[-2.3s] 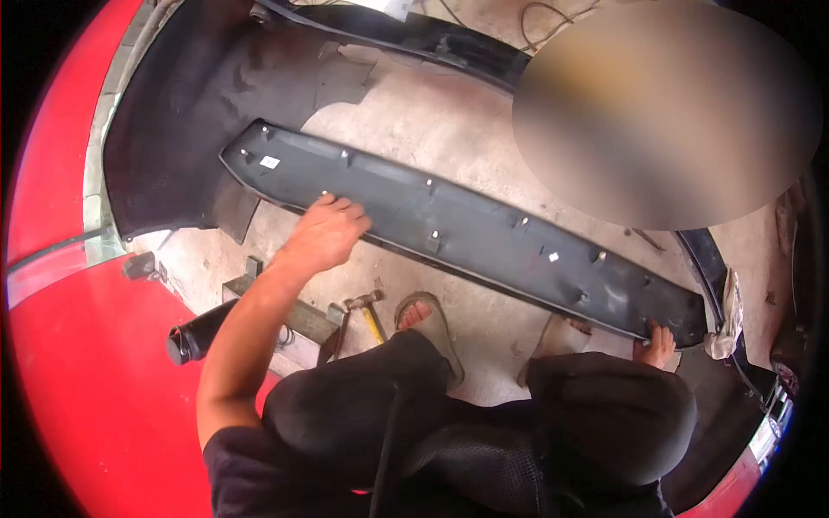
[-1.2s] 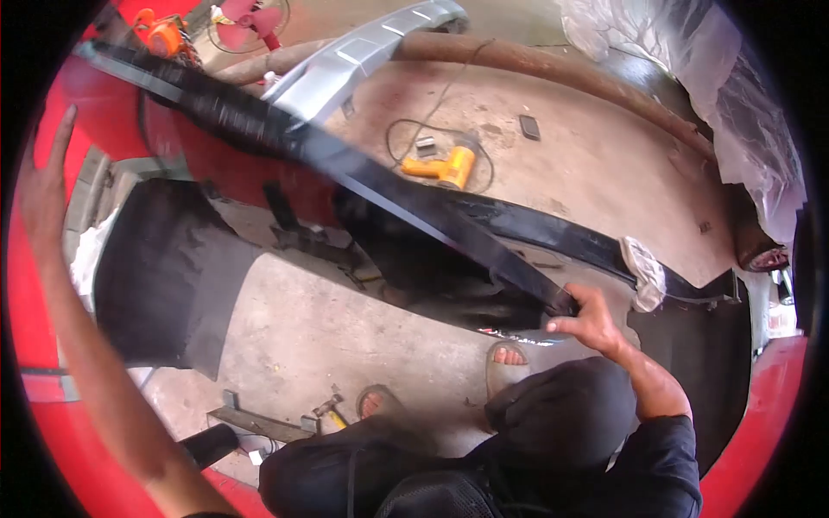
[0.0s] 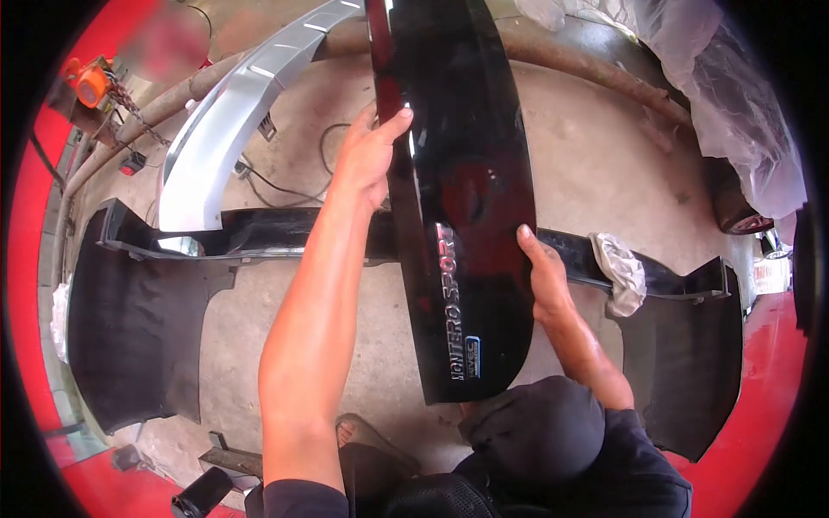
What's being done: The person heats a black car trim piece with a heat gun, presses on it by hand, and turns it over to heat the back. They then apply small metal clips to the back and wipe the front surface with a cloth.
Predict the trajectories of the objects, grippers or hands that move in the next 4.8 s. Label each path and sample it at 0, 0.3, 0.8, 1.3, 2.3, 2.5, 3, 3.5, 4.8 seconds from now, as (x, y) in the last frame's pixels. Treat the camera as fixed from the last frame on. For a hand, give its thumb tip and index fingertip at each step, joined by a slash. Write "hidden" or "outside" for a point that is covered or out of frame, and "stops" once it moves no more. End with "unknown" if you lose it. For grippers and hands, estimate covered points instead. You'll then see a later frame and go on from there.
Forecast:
black car trim piece: (453, 175) (470, 175) (474, 177) (456, 157) (483, 135) (486, 124) (481, 134) (470, 125) (481, 112)
yellow heat gun: (358, 168) (358, 168) (358, 168) (358, 168) (358, 168) (358, 168) (358, 168) (358, 168) (400, 170)
left hand: (411, 108)/(404, 100) (432, 127)/(428, 122) (442, 139)/(429, 133) (416, 130)/(412, 131) (437, 86)/(436, 98) (435, 89)/(429, 94) (450, 130)/(441, 124) (439, 125)/(438, 124) (376, 177)/(378, 172)
right hand: (519, 226)/(496, 240) (523, 210)/(500, 227) (523, 189)/(504, 202) (493, 195)/(479, 208) (524, 147)/(499, 153) (529, 147)/(505, 154) (522, 204)/(525, 197) (521, 278)/(532, 258) (527, 280)/(529, 244)

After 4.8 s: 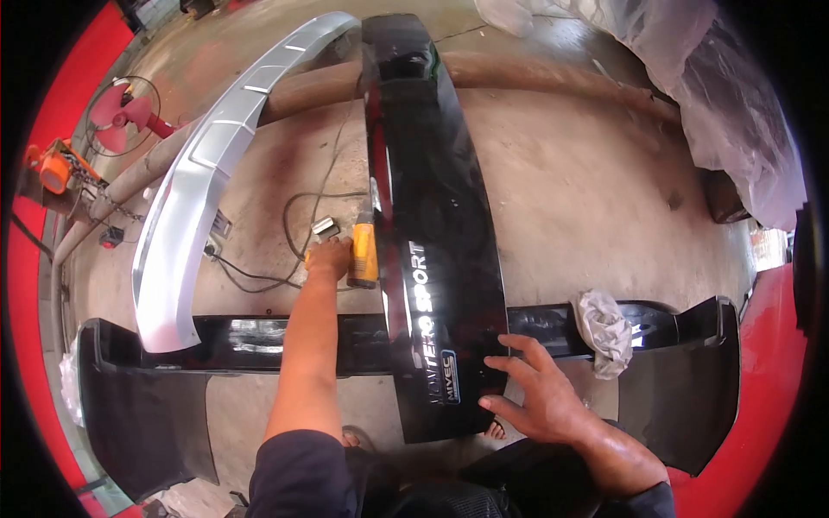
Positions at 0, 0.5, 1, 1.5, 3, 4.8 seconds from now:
black car trim piece: (434, 207) (419, 224) (422, 259) (447, 266) (458, 257) (445, 264)
yellow heat gun: (363, 253) (356, 239) (244, 191) (353, 288) (388, 236) (353, 263)
left hand: (343, 254)/(344, 246) (343, 250)/(338, 234) (253, 241)/(251, 213) (350, 295)/(358, 230) (371, 256)/(367, 215) (367, 253)/(365, 218)
right hand: (487, 405)/(492, 362) (478, 397)/(488, 357) (452, 429)/(459, 388) (467, 421)/(478, 383) (477, 440)/(482, 399) (466, 442)/(472, 402)

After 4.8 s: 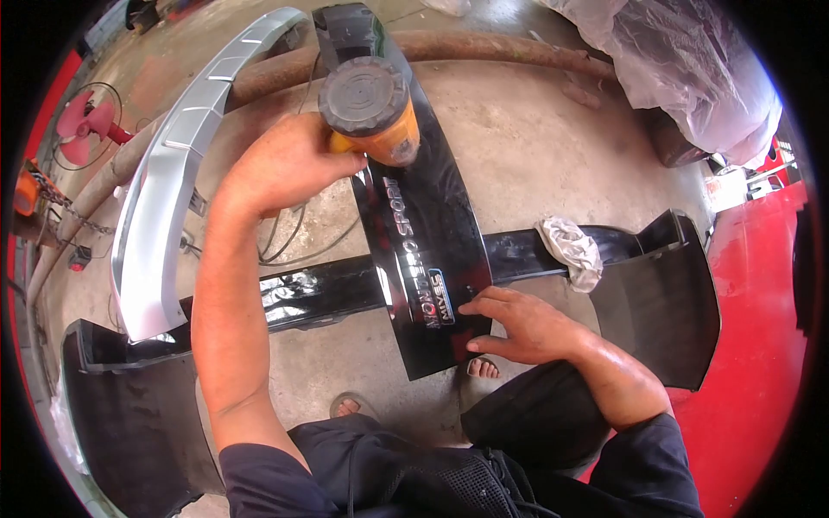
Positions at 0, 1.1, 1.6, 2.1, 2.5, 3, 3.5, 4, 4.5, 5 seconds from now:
black car trim piece: (421, 181) (426, 182) (427, 183) (438, 178) (438, 178) (425, 183) (425, 187) (417, 181) (420, 190) (415, 175)
yellow heat gun: (376, 117) (394, 110) (382, 104) (371, 109) (371, 113) (372, 98) (384, 122) (383, 112) (389, 124) (386, 103)
left hand: (361, 159)/(353, 141) (372, 156)/(359, 139) (366, 143)/(358, 120) (345, 158)/(338, 125) (347, 151)/(340, 121) (356, 144)/(338, 123) (360, 161)/(347, 141) (357, 159)/(344, 138) (358, 166)/(346, 139) (363, 151)/(350, 133)

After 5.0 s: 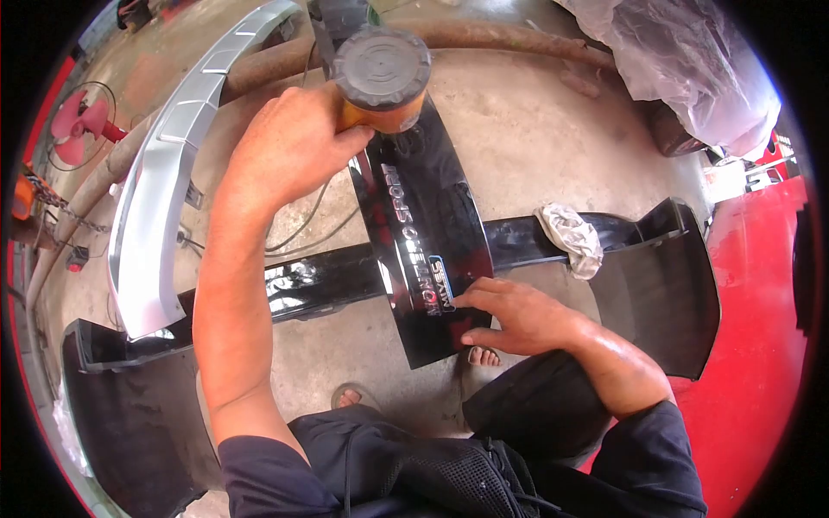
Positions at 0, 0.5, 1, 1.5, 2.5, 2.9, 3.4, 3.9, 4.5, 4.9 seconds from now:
yellow heat gun: (385, 88) (389, 103) (396, 103) (385, 89) (389, 96) (386, 91) (389, 101) (387, 104) (330, 84) (321, 78)
left hand: (362, 137)/(348, 119) (362, 147)/(349, 127) (368, 151)/(359, 128) (364, 139)/(343, 121) (363, 143)/(348, 122) (361, 141)/(340, 124) (357, 150)/(337, 128) (354, 153)/(332, 135) (307, 116)/(294, 122) (311, 113)/(295, 118)

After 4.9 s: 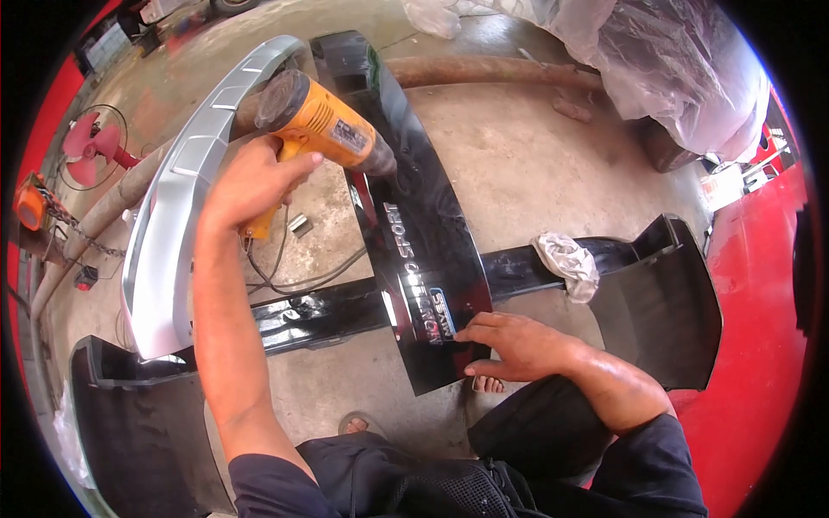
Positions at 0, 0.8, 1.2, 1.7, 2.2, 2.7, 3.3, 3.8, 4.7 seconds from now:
black car trim piece: (415, 203) (411, 202) (408, 198) (414, 202) (407, 192) stops
left hand: (318, 159)/(303, 161) (315, 164)/(304, 164) (311, 162)/(300, 159) (318, 167)/(309, 166) (319, 167)/(308, 156) (317, 167)/(303, 157) (314, 168)/(295, 178) (324, 171)/(312, 160) (316, 176)/(306, 162)

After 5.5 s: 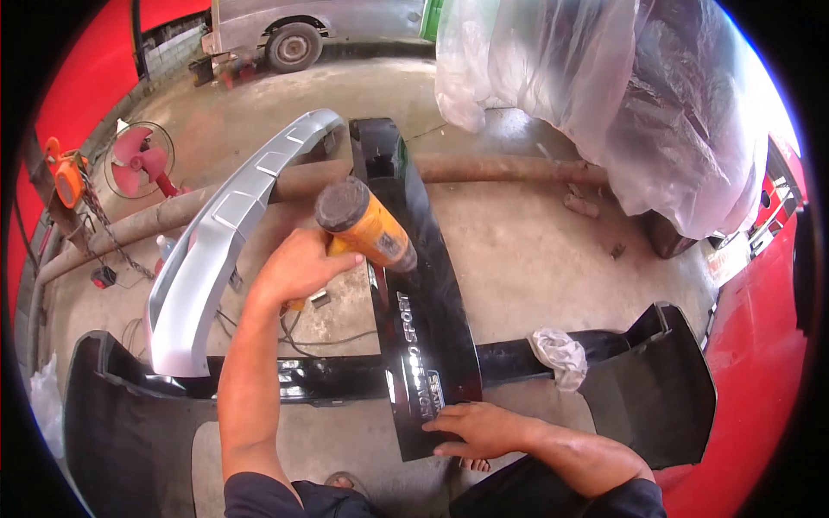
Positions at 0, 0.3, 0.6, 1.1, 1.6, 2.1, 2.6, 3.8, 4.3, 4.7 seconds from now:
black car trim piece: (417, 282) (423, 287) (417, 279) (420, 282) (413, 279) (408, 273) (409, 269) (429, 275) (461, 243) (477, 263)
yellow heat gun: (369, 227) (369, 235) (366, 221) (355, 223) (186, 165) (121, 164) (111, 168) (117, 177) (143, 170) (310, 210)
left hand: (356, 263)/(341, 247) (354, 270)/(339, 253) (357, 261)/(342, 242) (341, 253)/(331, 237) (226, 188)/(223, 170) (166, 187)/(162, 162) (162, 185)/(152, 160) (162, 202)/(165, 181) (178, 204)/(185, 188) (317, 256)/(312, 250)
right hand: (438, 453)/(426, 426) (434, 456)/(424, 428) (424, 454)/(413, 428) (408, 455)/(399, 432) (398, 439)/(386, 416) (396, 305)/(418, 269) (389, 331)/(402, 288) (407, 466)/(411, 461) (505, 436)/(470, 421) (553, 426)/(543, 390)

